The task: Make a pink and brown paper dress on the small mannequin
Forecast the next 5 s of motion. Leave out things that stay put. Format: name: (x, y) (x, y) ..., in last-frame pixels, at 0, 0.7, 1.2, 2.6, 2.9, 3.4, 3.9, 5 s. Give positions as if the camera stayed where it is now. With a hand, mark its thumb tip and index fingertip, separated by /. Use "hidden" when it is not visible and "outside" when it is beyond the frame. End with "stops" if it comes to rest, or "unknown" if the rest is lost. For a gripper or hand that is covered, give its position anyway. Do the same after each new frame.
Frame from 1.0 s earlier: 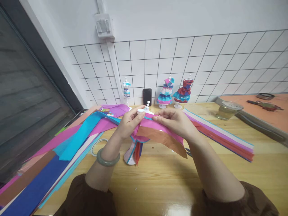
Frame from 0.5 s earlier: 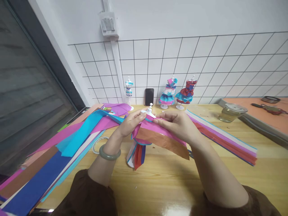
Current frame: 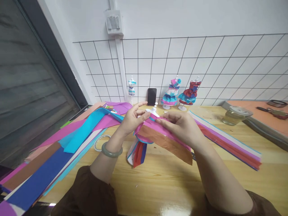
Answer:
left hand: (150, 114)/(148, 103) (151, 116)/(148, 111) (152, 116)/(150, 117) (157, 121)/(151, 115) (158, 121)/(152, 114) (158, 123)/(151, 115) (156, 125)/(150, 115) (154, 121)/(150, 115)
right hand: (159, 120)/(161, 126) (160, 120)/(158, 126) (160, 122)/(160, 128) (161, 120)/(159, 125) (160, 120)/(159, 124) (160, 121)/(160, 125) (162, 126)/(169, 135) (162, 124)/(161, 129)

